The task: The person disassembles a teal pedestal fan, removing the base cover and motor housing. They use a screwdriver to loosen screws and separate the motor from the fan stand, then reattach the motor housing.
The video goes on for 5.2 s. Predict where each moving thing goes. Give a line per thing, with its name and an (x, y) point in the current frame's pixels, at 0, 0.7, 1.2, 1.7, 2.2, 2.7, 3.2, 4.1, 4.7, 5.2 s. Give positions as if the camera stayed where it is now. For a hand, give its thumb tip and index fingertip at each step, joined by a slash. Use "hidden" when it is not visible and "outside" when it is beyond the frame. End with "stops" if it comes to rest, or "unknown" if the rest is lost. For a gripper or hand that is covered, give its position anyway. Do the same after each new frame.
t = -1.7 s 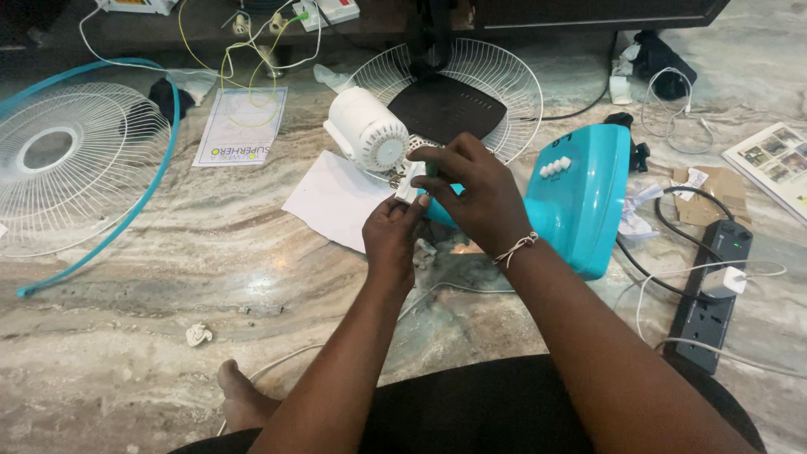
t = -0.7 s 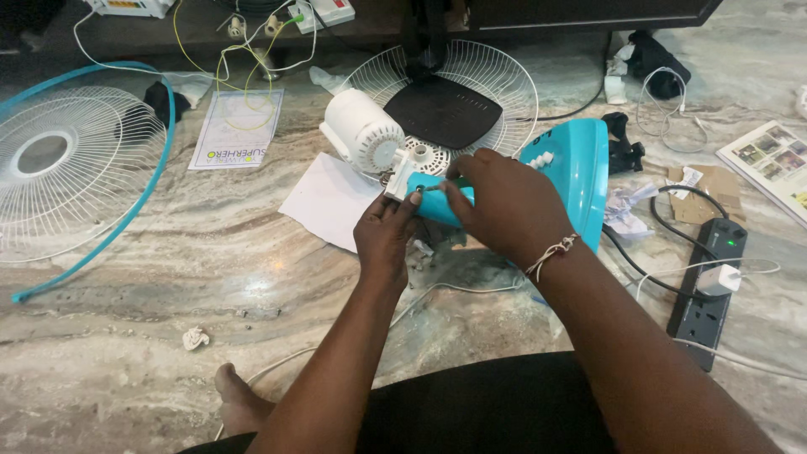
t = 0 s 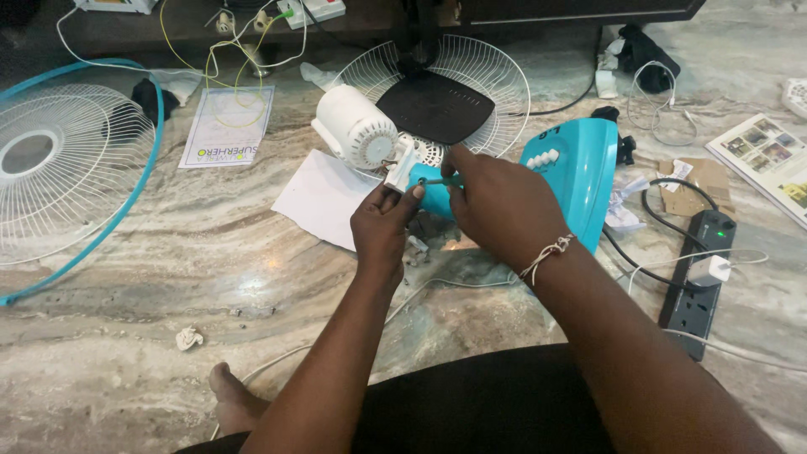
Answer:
teal fan stand with base: (555, 195) (546, 186) (524, 224) (513, 232) (514, 226) (509, 231) (503, 230) (520, 274) (478, 289) (449, 305)
green screwdriver: (449, 182) (437, 180) (434, 185) (430, 188) (426, 191) (421, 194) hidden hidden hidden (433, 166)
left hand: (419, 191)/(411, 176) (414, 189)/(409, 177) (422, 195)/(417, 197) (416, 200)/(412, 194) (413, 198)/(410, 194) (414, 205)/(408, 194) (408, 199)/(402, 200) (405, 210)/(401, 190) (393, 201)/(394, 207) (387, 205)/(407, 204)
right hand: (450, 190)/(455, 174) (449, 186)/(455, 170) (432, 173)/(467, 180) (419, 187)/(434, 169) (432, 189)/(448, 167) (422, 170)/(450, 175) (409, 182)/(436, 186) (440, 246)/(438, 189) (432, 221)/(423, 193) (447, 163)/(438, 161)

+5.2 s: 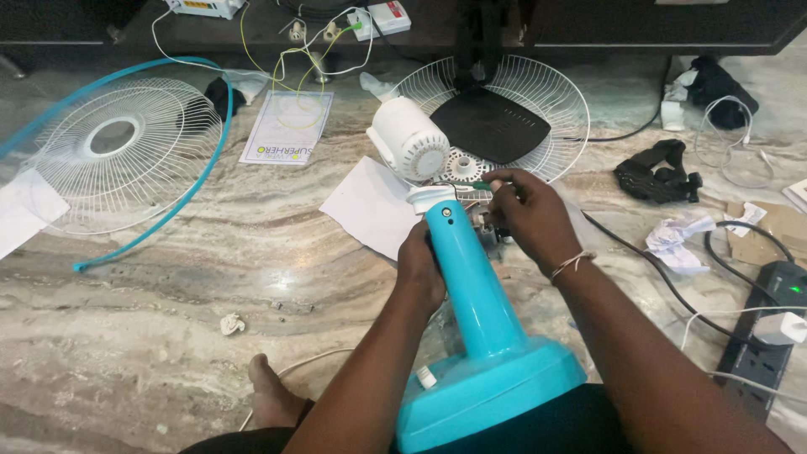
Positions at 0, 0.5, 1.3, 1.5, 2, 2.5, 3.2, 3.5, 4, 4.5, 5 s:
teal fan stand with base: (483, 325) (485, 324) (476, 324) (461, 328) (449, 328) (410, 321) (414, 322) (413, 322) (417, 327) stops
green screwdriver: (480, 185) (500, 170) (520, 234) (528, 239) (546, 251) (539, 251) (552, 270) stops
small white wing knob: hidden hidden hidden hidden hidden hidden hidden hidden (464, 222) (435, 208) (425, 215)
left hand: (429, 219)/(449, 219) (447, 211)/(456, 222) (444, 200)/(466, 212) (453, 204)/(468, 218) (447, 206)/(457, 222) (406, 202)/(419, 217) (412, 205)/(424, 222) (414, 203)/(425, 219) (418, 208)/(429, 225) (421, 206)/(436, 224) (414, 210)/(424, 224)
right hand: (495, 183)/(486, 180) (485, 173)/(485, 170) (479, 198)/(476, 210) (481, 194)/(480, 210) (499, 218)/(498, 229) (539, 259)/(529, 253) (451, 278)/(453, 269) (453, 278)/(451, 277) (468, 223)/(458, 212) (443, 213)/(434, 195) (431, 223)/(418, 203)

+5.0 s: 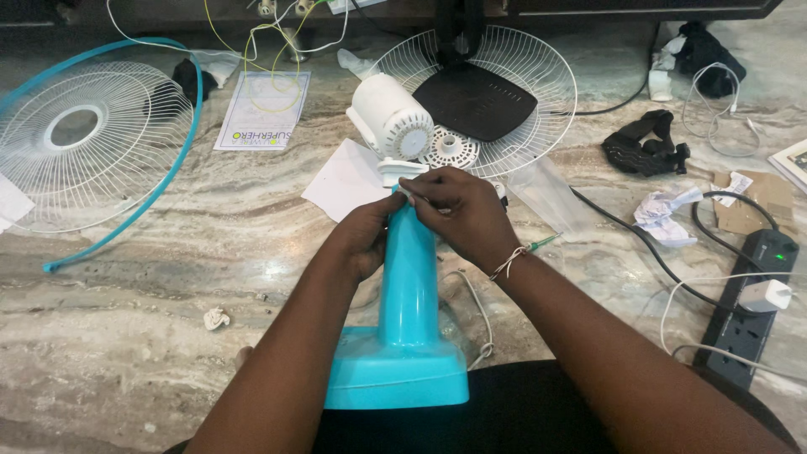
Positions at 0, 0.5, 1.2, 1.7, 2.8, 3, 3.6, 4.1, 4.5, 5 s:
teal fan stand with base: (409, 309) (409, 308) (410, 308) (410, 311) (268, 267) (270, 278) (263, 293) (266, 290) (284, 291) (282, 282)
metal fan motor: (477, 209) (477, 209) (477, 209) (477, 209) (467, 216) (467, 213) (495, 191) (525, 144) (533, 140) (529, 147)
small white wing knob: (409, 195) (408, 197) (408, 199) (411, 203) (409, 232) (399, 257) (393, 253) (396, 250) (399, 248) (404, 246)
left hand: (399, 191)/(411, 206) (400, 190)/(410, 204) (398, 189)/(408, 205) (402, 191)/(413, 201) (402, 257)/(396, 215) (392, 277)/(388, 233) (389, 267)/(379, 226) (379, 257)/(374, 213) (386, 235)/(386, 177) (388, 252)/(396, 199)
right hand: (415, 203)/(401, 183) (420, 217)/(402, 197) (434, 208)/(429, 201) (464, 184)/(454, 181) (469, 205)/(488, 192) (467, 209)/(482, 192) (484, 194)/(504, 174) (506, 184)/(522, 149) (517, 181)/(532, 150) (518, 185)/(530, 153)

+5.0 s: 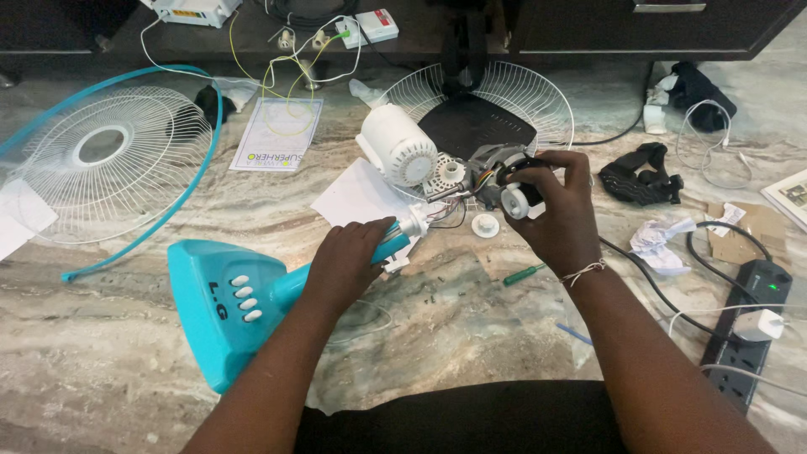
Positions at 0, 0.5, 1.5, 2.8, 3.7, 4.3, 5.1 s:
teal fan stand with base: (277, 296) (276, 295) (265, 289) (256, 286) (251, 279) (248, 280) (259, 277)
metal fan motor: (499, 179) (495, 196) (470, 232) (470, 253) (475, 216) (468, 218) (468, 212)
small white wing knob: (396, 264) (394, 264) hidden (375, 275) (369, 264) (366, 266) (376, 273)
left hand: (381, 270)/(390, 219) (380, 270)/(389, 219) (366, 272)/(377, 229) (363, 272)/(375, 235) (362, 263)/(369, 219) (363, 265)/(369, 221) (366, 270)/(383, 216)
right hand: (505, 209)/(515, 179) (499, 217)/(506, 179) (471, 255)/(474, 221) (457, 270)/(467, 221) (458, 241)/(480, 188) (451, 243)/(469, 188) (449, 244)/(469, 184)

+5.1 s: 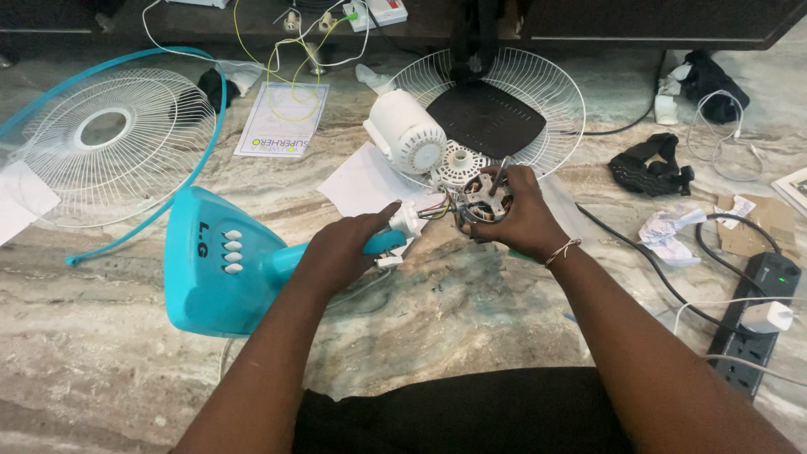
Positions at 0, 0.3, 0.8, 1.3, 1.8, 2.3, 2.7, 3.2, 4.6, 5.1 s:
metal fan motor: (484, 201) (484, 201) (481, 202) (463, 214) (461, 216) (458, 215) (455, 220) (453, 218) (448, 223) (448, 223)
left hand: (379, 258)/(398, 203) (381, 257)/(401, 205) (383, 263)/(405, 213) (384, 264)/(406, 217) (405, 253)/(400, 229) (411, 237)/(402, 223) (396, 242)/(394, 225) (393, 238)/(389, 231) stops
right hand: (465, 233)/(485, 172) (464, 235)/(484, 173) (467, 233)/(481, 171) (456, 244)/(463, 182) (456, 246)/(463, 187) (441, 247)/(458, 188) (441, 252)/(452, 194) (447, 251)/(458, 193) (517, 259)/(513, 255) (486, 279)/(483, 274)

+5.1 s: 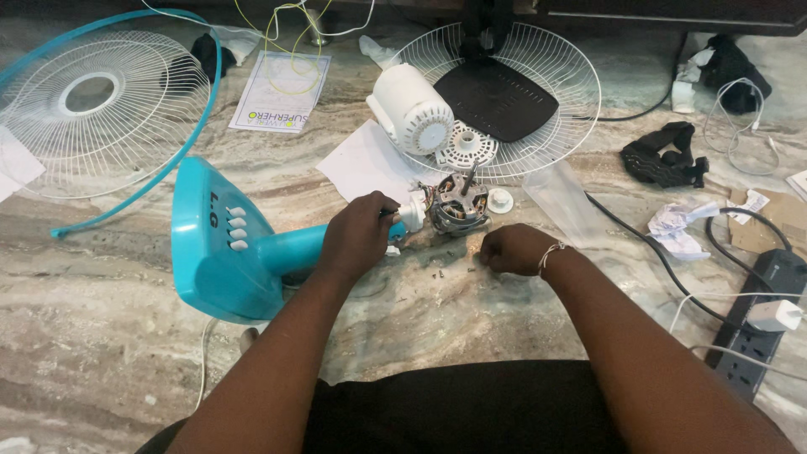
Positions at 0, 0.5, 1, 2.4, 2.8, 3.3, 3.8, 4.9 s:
round white perforated motor cover: (468, 146) (468, 146) (468, 146) (469, 142) (467, 143) (468, 144) (474, 157) (452, 175)
left hand: (396, 218)/(390, 210) (394, 219)/(390, 211) (394, 219)/(387, 211) (447, 228)/(436, 178) (446, 229)/(431, 178) (448, 227)/(435, 176) (446, 226)/(433, 177) (439, 231)/(427, 203)
right hand: (492, 263)/(489, 259) (511, 220)/(509, 210) (463, 193)/(459, 181) (491, 161)/(489, 152) (494, 163)/(491, 140) (492, 165)/(470, 137) (481, 163)/(487, 151) (463, 186)/(449, 158)

